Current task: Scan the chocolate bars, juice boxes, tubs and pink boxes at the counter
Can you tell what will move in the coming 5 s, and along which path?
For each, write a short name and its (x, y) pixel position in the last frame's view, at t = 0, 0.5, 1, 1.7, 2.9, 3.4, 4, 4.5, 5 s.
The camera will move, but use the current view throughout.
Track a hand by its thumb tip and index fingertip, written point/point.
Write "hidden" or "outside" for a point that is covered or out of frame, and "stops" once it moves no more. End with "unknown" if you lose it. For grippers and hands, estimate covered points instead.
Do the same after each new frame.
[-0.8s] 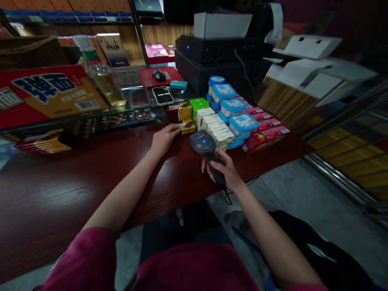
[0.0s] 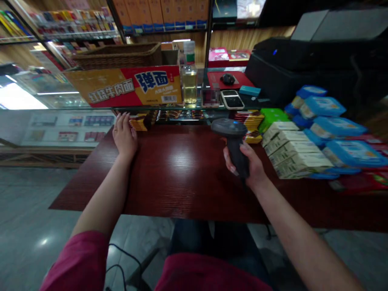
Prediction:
black handheld barcode scanner: (234, 143) (191, 147) (191, 150) (209, 145) (261, 147) (190, 146) (190, 149) (193, 148) (284, 147)
red and yellow chocolate bar: (136, 117) (137, 120) (177, 134) (182, 132) hidden (245, 131) stops
red and yellow chocolate bar: hidden hidden (135, 119) (135, 119) (135, 119) (135, 119) (176, 134) (177, 134) (224, 128)
left hand: (136, 129)/(132, 114) (131, 126)/(134, 121) (169, 131)/(169, 125) (172, 129)/(172, 125) (193, 128)/(198, 120) (129, 130)/(132, 120) (171, 134)/(172, 132) (168, 134)/(169, 132) (211, 133)/(214, 130)
right hand: (239, 145)/(228, 143) (193, 147)/(188, 149) (192, 154)/(189, 154) (212, 149)/(207, 149) (267, 147)/(251, 145) (192, 143)/(185, 145) (190, 149)/(189, 151) (194, 148)/(192, 151) (290, 146)/(274, 148)

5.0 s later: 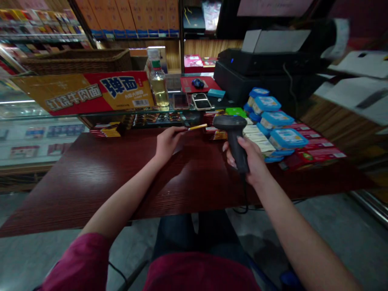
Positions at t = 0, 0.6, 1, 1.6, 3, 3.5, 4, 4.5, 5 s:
black handheld barcode scanner: (234, 138) (271, 142) (203, 136) (157, 140) (256, 131) (261, 134) (180, 137) (161, 145) (164, 145)
red and yellow chocolate bar: (195, 128) (217, 127) (222, 128) (222, 128) hidden hidden hidden hidden hidden
red and yellow chocolate bar: (106, 125) (106, 125) (106, 125) (129, 121) (215, 125) (220, 126) (214, 126) stops
red and yellow chocolate bar: hidden hidden hidden hidden (112, 127) (112, 127) (112, 127) (136, 127) (149, 136)
left hand: (182, 132)/(185, 129) (209, 137)/(214, 130) (130, 131)/(131, 120) (120, 129)/(121, 124) (203, 129)/(207, 124) (210, 136)/(216, 126) (109, 137)/(108, 121) (126, 130)/(129, 129) (145, 135)/(146, 136)
right hand: (236, 136)/(229, 140) (276, 137)/(265, 143) (204, 132)/(200, 137) (155, 139)/(158, 142) (262, 125)/(249, 131) (267, 127)/(254, 134) (180, 133)/(176, 138) (162, 143)/(162, 148) (164, 142)/(163, 149)

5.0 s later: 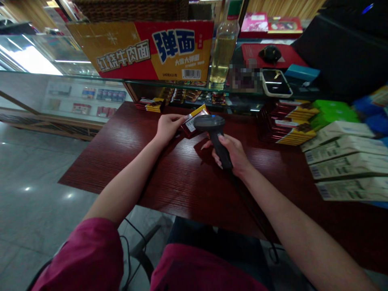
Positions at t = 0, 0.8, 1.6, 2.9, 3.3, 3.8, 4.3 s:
black handheld barcode scanner: (215, 137) (312, 141) outside (200, 131) (201, 131) (203, 130) (337, 128)
red and yellow chocolate bar: (195, 119) (235, 108) (325, 128) (296, 124) (296, 124) (296, 124) hidden
red and yellow chocolate bar: (152, 100) (152, 100) (152, 100) (164, 103) (181, 106) (183, 110) (265, 108)
left hand: (188, 117)/(188, 118) (216, 114)/(216, 111) (281, 134)/(294, 123) (159, 108)/(164, 106) (171, 109)/(171, 107) (175, 111)/(176, 108) (253, 112)/(260, 108)
right hand: (218, 134)/(211, 140) (330, 141)/(295, 145) outside (204, 128)/(195, 134) (202, 130)/(196, 133) (206, 131)/(198, 134) (356, 125)/(319, 126)

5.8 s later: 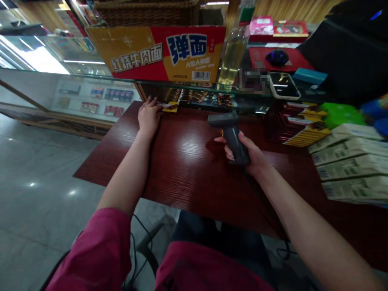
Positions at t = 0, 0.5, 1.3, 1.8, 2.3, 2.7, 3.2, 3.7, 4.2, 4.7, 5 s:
black handheld barcode scanner: (231, 134) (233, 138) (249, 136) outside outside (265, 126) (237, 135) (238, 135) (233, 139) (232, 141) (264, 136)
red and yellow chocolate bar: (167, 105) (199, 116) (208, 115) (321, 118) (322, 119) (308, 119) stops
red and yellow chocolate bar: hidden (166, 105) (166, 105) (166, 105) (166, 105) (166, 105) (170, 111) (198, 116) (202, 122) (202, 124) (214, 120)
left hand: (161, 113)/(166, 108) (191, 114)/(191, 115) (199, 117)/(200, 116) (296, 122)/(303, 120) (286, 133)/(306, 119) (169, 115)/(170, 95) (166, 115)/(169, 111) (190, 123)/(195, 119) (194, 116)/(194, 115) (197, 118)/(197, 116) (204, 114)/(204, 108)
right hand: (235, 131)/(224, 135) (241, 139)/(227, 141) (258, 138)/(241, 140) outside outside (269, 123)/(256, 125) (241, 131)/(230, 134) (244, 132)/(232, 135) (239, 140)/(226, 139) (237, 145)/(224, 143) (276, 138)/(255, 137)

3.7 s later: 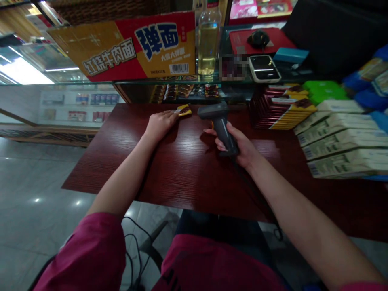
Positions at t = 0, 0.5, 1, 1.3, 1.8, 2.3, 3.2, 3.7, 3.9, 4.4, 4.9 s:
black handheld barcode scanner: (220, 125) (213, 130) (212, 132) (241, 123) outside outside (311, 129) (224, 124) (225, 124) (239, 123) (233, 126)
red and yellow chocolate bar: (181, 112) (185, 116) (185, 119) (194, 113) (325, 89) (318, 94) (234, 109) (204, 107) (200, 110) (183, 116) (167, 113)
left hand: (176, 119)/(180, 115) (177, 112)/(178, 111) (180, 113)/(181, 111) (186, 108)/(186, 102) (295, 90)/(324, 74) (285, 112)/(308, 101) (219, 106)/(215, 103) (195, 106)/(193, 106) (195, 108)/(195, 109) (168, 118)/(173, 117) (174, 127)/(175, 117)
right hand: (224, 122)/(215, 126) (218, 130)/(208, 131) (216, 136)/(207, 135) (250, 124)/(234, 126) outside outside (326, 130)/(291, 126) (224, 126)/(217, 129) (225, 126)/(217, 130) (243, 121)/(232, 125) (234, 126)/(226, 129)

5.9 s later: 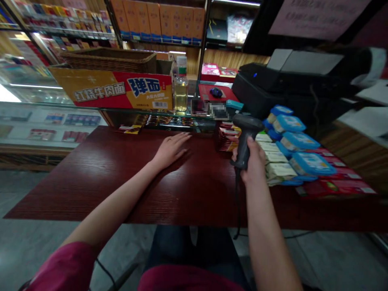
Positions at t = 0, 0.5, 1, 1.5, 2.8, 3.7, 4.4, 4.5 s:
black handheld barcode scanner: (245, 137) (249, 157) (192, 148) (192, 150) (191, 152) (245, 136) (248, 139) (234, 141)
red and yellow chocolate bar: hidden hidden hidden hidden hidden hidden (193, 134) (181, 136)
red and yellow chocolate bar: hidden (226, 136) (173, 137) (175, 139) (129, 130) (132, 126) stops
left hand: (186, 149)/(191, 136) (212, 140)/(220, 135) (168, 137)/(167, 136) (167, 137)/(168, 139) (123, 139)/(129, 130) (208, 147)/(215, 133) (183, 135)/(182, 134) (172, 135)/(170, 134)
right hand: (249, 135)/(241, 137) (249, 157)/(243, 159) (191, 147)/(191, 150) (190, 149)/(188, 152) (189, 151)/(188, 154) (245, 136)/(240, 139) (250, 138)/(240, 141) (236, 139)/(227, 143)

